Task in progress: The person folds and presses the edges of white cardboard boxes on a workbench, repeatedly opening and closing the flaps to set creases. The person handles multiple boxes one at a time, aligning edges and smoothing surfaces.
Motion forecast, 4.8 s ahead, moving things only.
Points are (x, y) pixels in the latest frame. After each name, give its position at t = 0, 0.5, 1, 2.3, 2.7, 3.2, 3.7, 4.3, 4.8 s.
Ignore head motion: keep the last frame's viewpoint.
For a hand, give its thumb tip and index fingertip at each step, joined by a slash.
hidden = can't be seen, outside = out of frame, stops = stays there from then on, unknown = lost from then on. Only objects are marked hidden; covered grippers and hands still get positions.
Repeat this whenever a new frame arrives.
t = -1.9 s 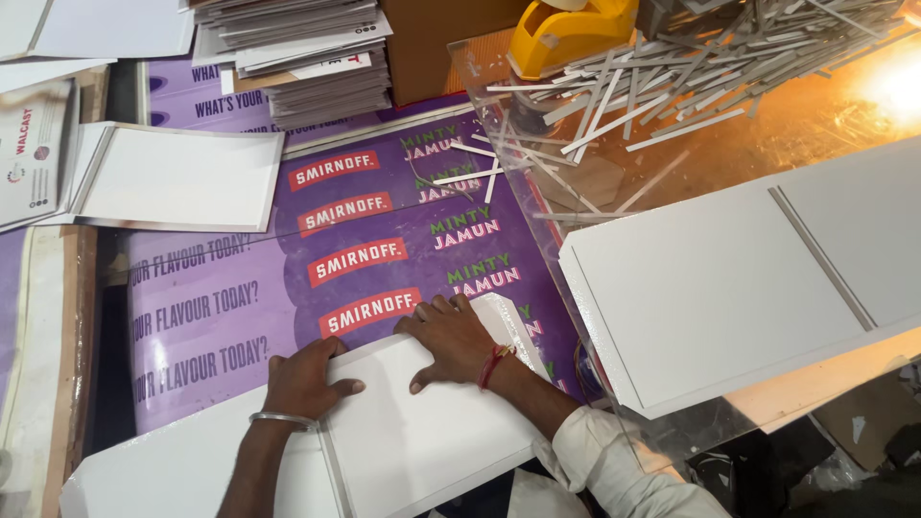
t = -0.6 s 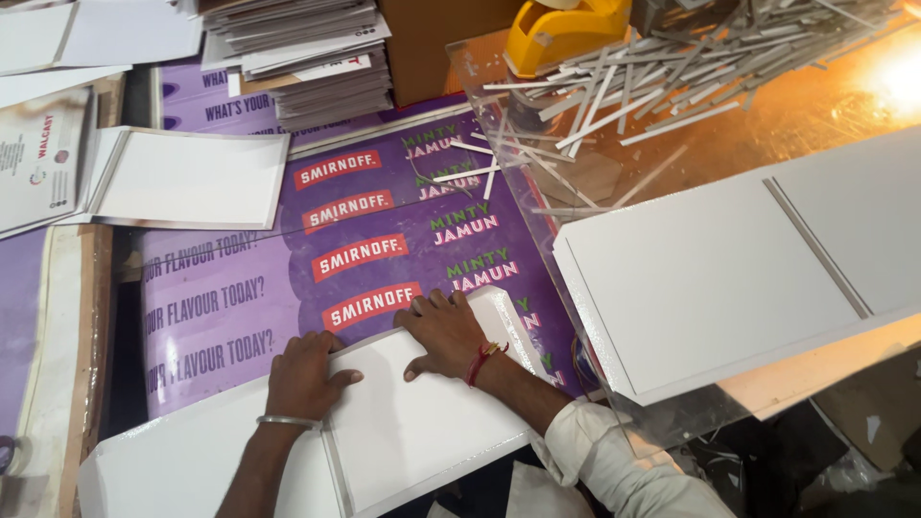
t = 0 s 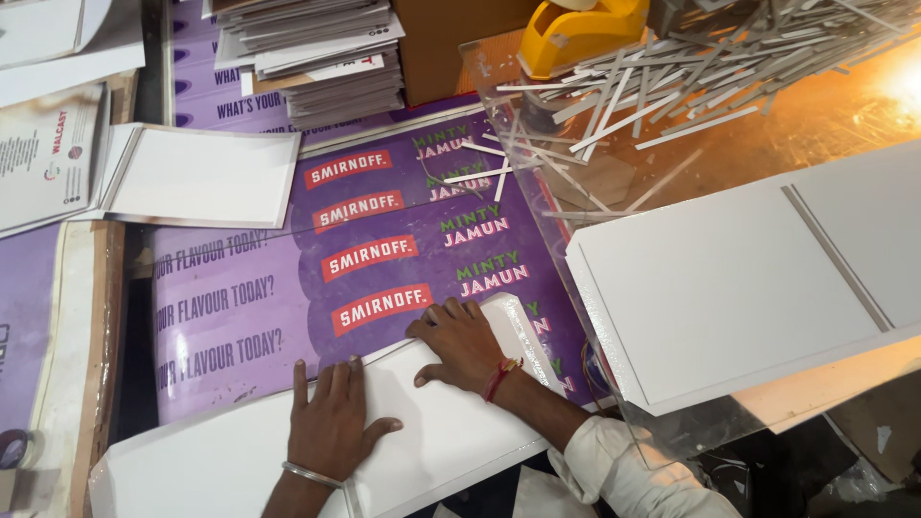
white two-panel cardboard box cover: (340, 458) (341, 468) (341, 475) (332, 474) (333, 472) (337, 474) (336, 474) (337, 486) (332, 481)
left hand: (402, 421)/(353, 351) (405, 432)/(358, 360) (400, 436)/(361, 387) (414, 448)/(366, 376) (413, 449)/(367, 378) (410, 433)/(388, 350) (413, 456)/(402, 352) (416, 463)/(404, 358) (407, 424)/(402, 358)
right hand: (418, 388)/(413, 339) (418, 394)/(414, 343) (417, 395)/(415, 346) (453, 400)/(463, 322) (462, 407)/(477, 330) (425, 424)/(430, 354) (421, 433)/(417, 358) (459, 411)/(468, 335) (416, 437)/(418, 374)

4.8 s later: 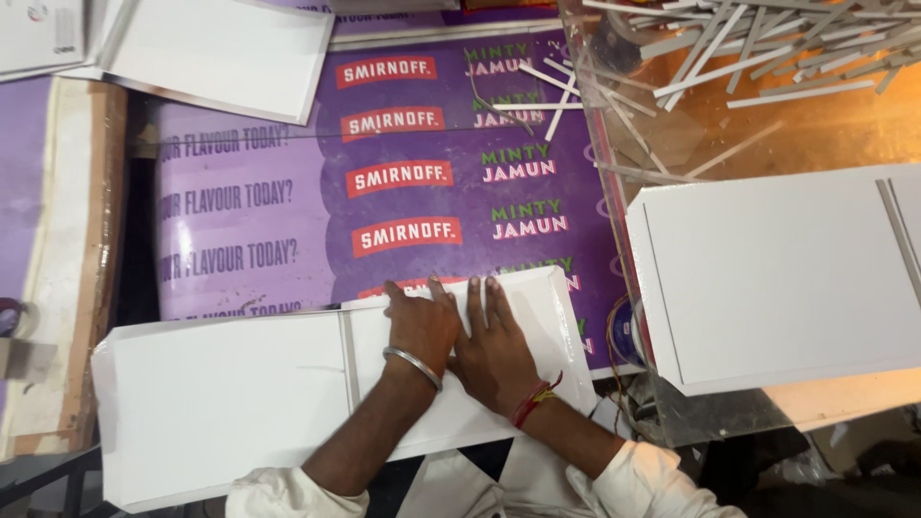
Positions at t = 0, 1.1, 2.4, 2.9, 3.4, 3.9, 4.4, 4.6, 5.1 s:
white two-panel cardboard box cover: (351, 386) (354, 379) (364, 342) (361, 342) (372, 337) (375, 338) stops
left hand: (428, 345)/(433, 280) (483, 438)/(455, 409) (267, 355)/(215, 313) (349, 316)/(311, 269) (253, 321)/(166, 303) (457, 283)/(425, 232) (462, 279)/(435, 234) (460, 278)/(436, 238) (458, 281)/(445, 242)
right hand: (439, 358)/(451, 297) (435, 320)/(419, 256) (325, 336)/(305, 288) (333, 311)/(310, 286) (438, 274)/(449, 236) (451, 262)/(450, 231) (460, 258)/(451, 239) (463, 262)/(449, 243) (463, 259)/(460, 232)

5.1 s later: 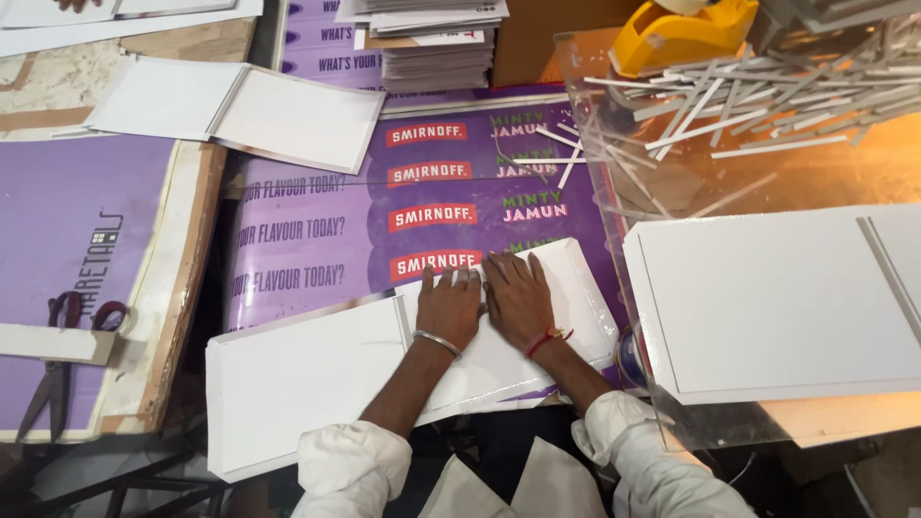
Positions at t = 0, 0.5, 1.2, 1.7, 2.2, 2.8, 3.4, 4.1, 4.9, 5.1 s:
white two-panel cardboard box cover: (410, 355) (414, 353) (398, 368) (388, 358) (243, 296) (366, 343) (369, 342) (365, 367) (365, 378) (360, 383)
left hand: (483, 308)/(472, 272) (484, 305)/(480, 273) (370, 449)/(364, 453) (351, 433)/(308, 427) (132, 184)/(88, 134) (415, 298)/(417, 285) (420, 327)/(412, 275) (403, 362)/(404, 296) (346, 366)/(297, 315) (317, 369)/(287, 321)
right hand: (488, 286)/(486, 262) (492, 285)/(490, 262) (459, 305)/(469, 271) (459, 304)/(462, 272) (337, 468)/(322, 406) (479, 312)/(491, 251) (476, 310)/(479, 272) (473, 340)/(484, 297) stops

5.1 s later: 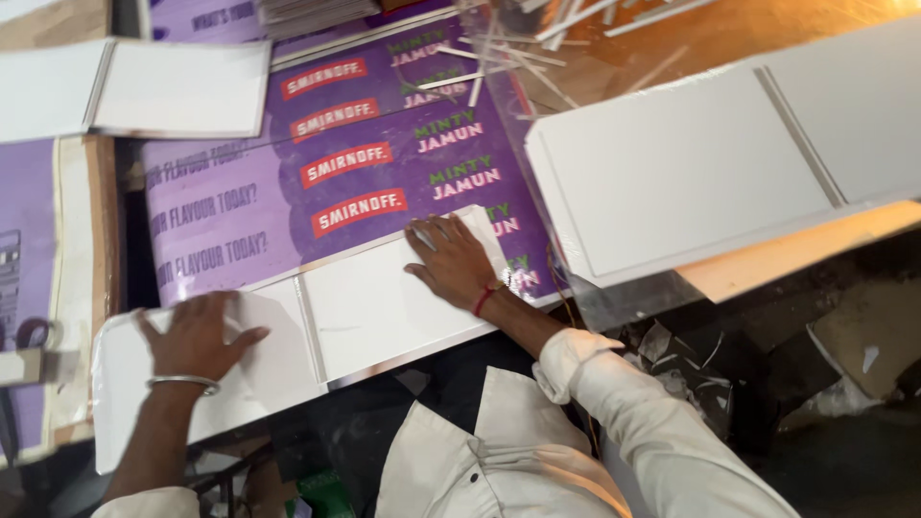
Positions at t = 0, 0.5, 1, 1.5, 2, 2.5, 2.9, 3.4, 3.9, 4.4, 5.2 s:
white two-panel cardboard box cover: (311, 332) (320, 327) (311, 328) (313, 325) (342, 322) (347, 328) stops
left hand: (268, 328)/(228, 289) (238, 351)/(202, 298) (231, 351)/(137, 305) (136, 342)/(92, 316) (147, 352)/(149, 320) (165, 362)/(146, 349) (165, 358)/(144, 338) (156, 361)/(136, 343) (161, 364)/(133, 356) (155, 360)/(140, 342) (254, 356)/(178, 325)
right hand: (408, 270)/(412, 230) (414, 267)/(417, 225) (412, 271)/(410, 230) (414, 273)/(413, 230) (434, 269)/(429, 225) (435, 266)/(429, 226) (435, 263)/(431, 224) stops

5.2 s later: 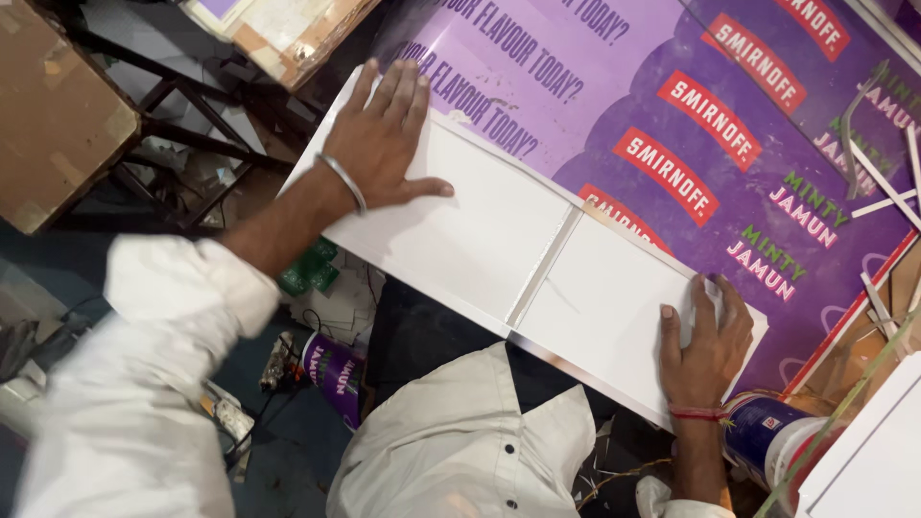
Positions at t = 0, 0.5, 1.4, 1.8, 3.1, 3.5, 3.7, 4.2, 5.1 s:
white two-panel cardboard box cover: (544, 269) (548, 288) (538, 285) (538, 284) (707, 150) (599, 340) (558, 384) (543, 380) (551, 367)
left hand: (449, 193)/(425, 86) (656, 355)/(670, 260) (518, 239)/(493, 161) (489, 328)/(470, 333) (628, 125)/(644, 45) (527, 288)/(535, 303) (496, 353)/(503, 370) (476, 335)/(485, 327) (529, 237)/(570, 118)
right hand: (666, 308)/(701, 280) (656, 307)/(684, 275) (686, 321)/(718, 297) (676, 316)/(715, 301) (691, 376)/(667, 364) outside/(701, 495) (704, 474)/(675, 443) (668, 281)/(691, 263) (657, 231)/(718, 199)

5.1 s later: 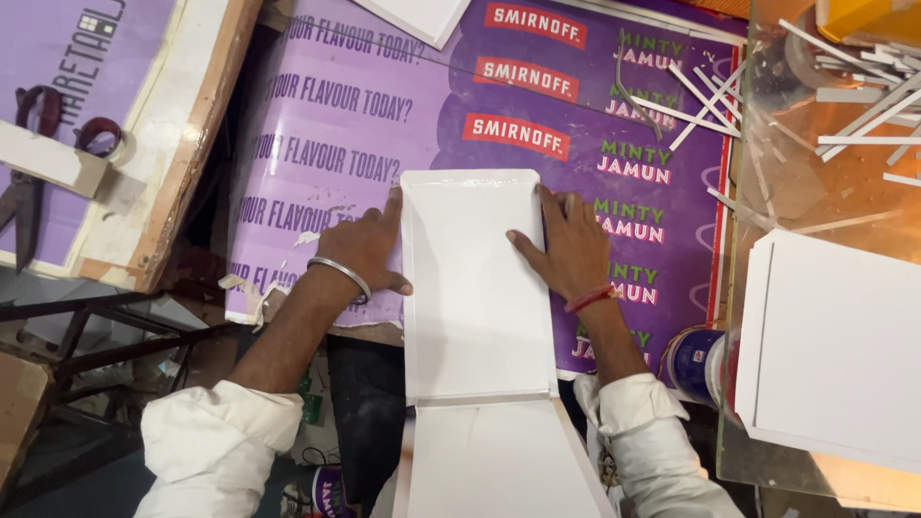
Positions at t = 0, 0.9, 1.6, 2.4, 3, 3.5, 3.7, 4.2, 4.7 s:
white two-panel cardboard box cover: (481, 397) (471, 402) (467, 432) (454, 443) (459, 434) (463, 435) (463, 436) (457, 434) (456, 449)
left hand: (407, 297)/(391, 187) (412, 266)/(394, 186) (408, 287)/(406, 194) (416, 269)/(425, 211) (423, 267)/(426, 217) (424, 268)/(425, 220) (423, 267)/(422, 218) (450, 306)/(413, 223) (434, 304)/(418, 235)
right hand: (513, 238)/(544, 190) (517, 229)/(538, 196) (517, 253)/(539, 220) (516, 271)/(537, 223) (544, 237)/(543, 216) (536, 233)/(536, 224) (541, 251)/(545, 228) (522, 277)/(532, 239) (487, 289)/(505, 234)

